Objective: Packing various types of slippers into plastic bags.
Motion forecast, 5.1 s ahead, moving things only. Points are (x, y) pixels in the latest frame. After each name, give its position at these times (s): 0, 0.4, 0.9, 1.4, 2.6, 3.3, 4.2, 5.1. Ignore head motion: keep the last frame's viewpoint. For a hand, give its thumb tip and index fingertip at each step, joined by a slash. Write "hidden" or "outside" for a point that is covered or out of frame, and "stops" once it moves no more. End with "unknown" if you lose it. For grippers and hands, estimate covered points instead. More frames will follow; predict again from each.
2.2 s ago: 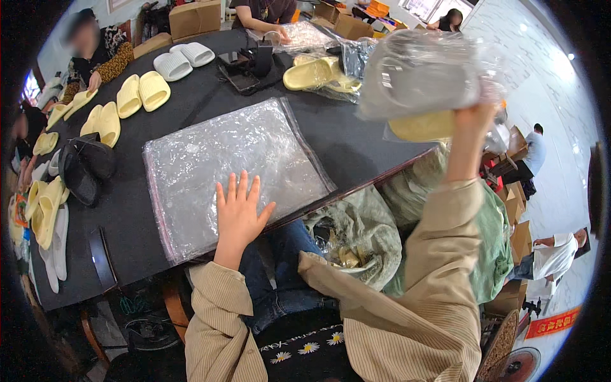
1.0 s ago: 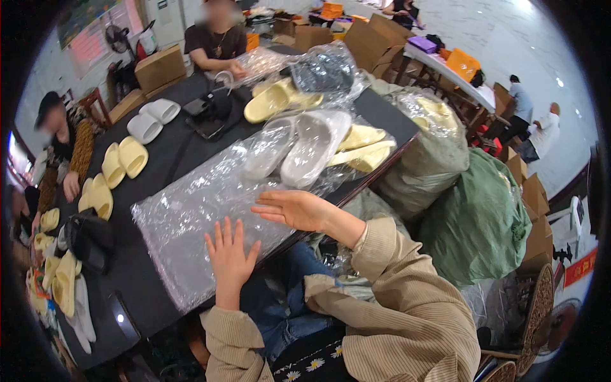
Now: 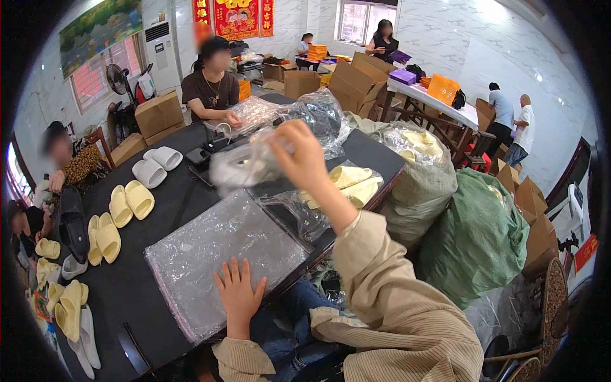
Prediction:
pair of light gray slippers: (246, 162) (214, 256) (226, 250) (244, 246) (220, 261) (187, 297) (78, 349) (67, 349)
clear plastic bag: (248, 162) (212, 271) (218, 268) (229, 257) (224, 265) (215, 281) (221, 271) (217, 272)
left hand: (262, 280)/(244, 261) (260, 284)/(243, 268) (262, 285)/(244, 269) (262, 286)/(249, 268) (210, 277)/(206, 256) (206, 285)/(199, 283) (73, 352)/(79, 362) (225, 296)/(209, 274)
right hand: (271, 142)/(275, 139) (217, 284)/(194, 258) (265, 253)/(258, 233) (276, 275)/(266, 246) (275, 224)/(265, 215) (268, 246)/(261, 230) (276, 243)/(268, 225) (273, 242)/(261, 233)

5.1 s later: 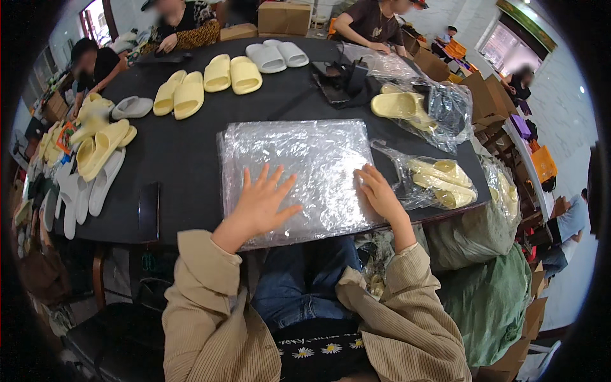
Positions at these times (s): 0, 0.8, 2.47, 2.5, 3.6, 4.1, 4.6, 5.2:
clear plastic bag: (298, 181) (306, 176) (314, 175) (314, 175) hidden hidden hidden hidden
pair of yellow slippers: (442, 181) (442, 181) (440, 126) (440, 119) (325, 179) (339, 181) (297, 170) (115, 186)
clear plastic bag: (426, 178) (426, 178) (426, 112) (425, 105) (305, 187) (302, 186) (294, 182) (303, 183)
left hand: (295, 209)/(292, 178) (298, 217)/(289, 183) (302, 213)/(294, 179) (303, 213)/(295, 179) (235, 188)/(240, 180) (307, 177)/(307, 156) (294, 171)/(295, 163) (106, 184)/(108, 183)
right hand: (363, 186)/(358, 172) (355, 128)/(358, 118) (481, 145)/(478, 139) (485, 138)/(479, 133) (388, 180)/(384, 171) (380, 185)/(381, 170) (378, 184)/(378, 170) (389, 183)/(386, 174)

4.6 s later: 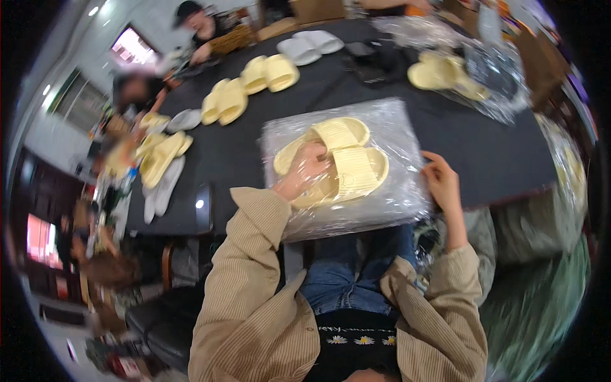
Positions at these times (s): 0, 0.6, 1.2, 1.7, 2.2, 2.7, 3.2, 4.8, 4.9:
pair of yellow slippers: (332, 162) (179, 191) (123, 208) (135, 203) stops
clear plastic bag: (344, 172) (361, 171) (370, 167) (360, 172) (357, 169) (357, 165) (355, 170) (340, 161) (343, 161)
left hand: (334, 163)/(336, 155) (167, 191)/(169, 189) (123, 188)/(110, 190) (328, 214)/(330, 183) (327, 225)/(315, 186) (331, 224)/(315, 185) (289, 199)/(271, 178) (397, 142)/(390, 118) (390, 143)/(386, 118)
right hand: (426, 169)/(425, 154) (440, 168)/(437, 158) (442, 168)/(440, 156) (431, 174)/(428, 162) (429, 142)/(427, 133) (406, 103)/(410, 103) (441, 163)/(447, 146) (427, 191)/(424, 182) (432, 188)/(430, 178)

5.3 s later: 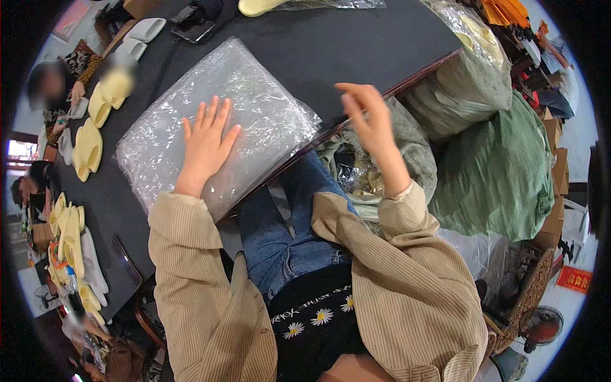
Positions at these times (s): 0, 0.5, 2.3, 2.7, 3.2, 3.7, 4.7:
pair of yellow slippers: hidden (403, 187) (436, 138) (213, 62) (210, 138) (206, 142) (217, 141)
clear plastic bag: hidden (397, 183) (447, 121) (203, 61) (197, 147) (209, 146) (207, 134)
left hand: (236, 128)/(226, 102) (237, 134)/(228, 106) (235, 134)/(220, 109) (176, 116)/(189, 103) (98, 153)/(115, 135) (165, 159)/(149, 151) (163, 162)/(151, 151)
right hand: (350, 98)/(345, 87) (362, 183)/(362, 182) (463, 154)/(442, 131) (238, 34)/(232, 15) (247, 96)/(237, 65) (248, 119)/(227, 96) (210, 163)/(206, 160)

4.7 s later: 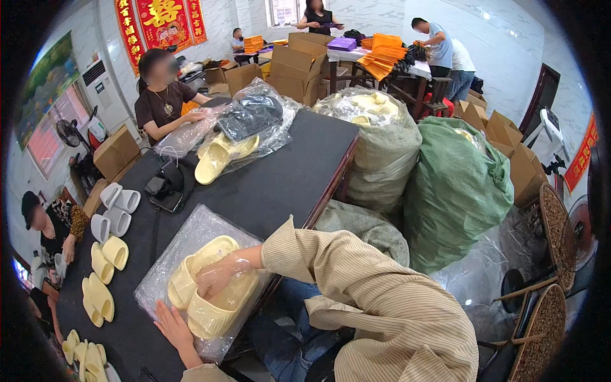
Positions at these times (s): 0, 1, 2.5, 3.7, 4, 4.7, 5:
pair of yellow slippers: (212, 285) (202, 288) (75, 277) stops
left hand: (173, 308)/(160, 300) (175, 311)/(161, 296) (172, 317)/(150, 305) (157, 317)/(131, 314) (192, 348)/(172, 345) (192, 347)/(169, 342) (204, 323)/(185, 315)
right hand: (212, 300)/(208, 300) (175, 317)/(174, 317) (206, 224)/(195, 216) (265, 246)/(247, 220) (267, 249)/(257, 228) (262, 275)/(256, 224) (265, 271)/(252, 236)

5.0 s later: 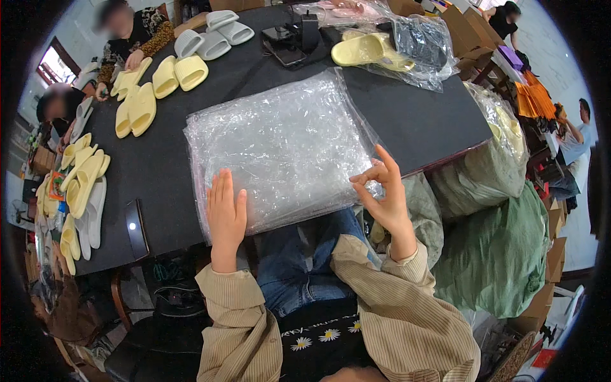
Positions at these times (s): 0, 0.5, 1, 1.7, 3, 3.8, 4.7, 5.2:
clear plastic bag: (284, 153) (283, 155) (274, 155) (269, 158) (279, 154) (280, 153) (275, 147) (275, 147)
left hand: (242, 192)/(227, 170) (252, 201)/(235, 177) (257, 201)/(233, 177) (263, 196)/(239, 171) (251, 156)/(232, 129) (236, 133)/(211, 120) (269, 161)/(254, 137) (267, 164)/(256, 136)
right hand: (355, 187)/(375, 145) (397, 190)/(413, 162) (337, 194)/(336, 158) (196, 120)/(203, 119) (316, 142)/(310, 118) (326, 141)/(331, 111) (309, 209)/(301, 168) (347, 159)/(361, 125)

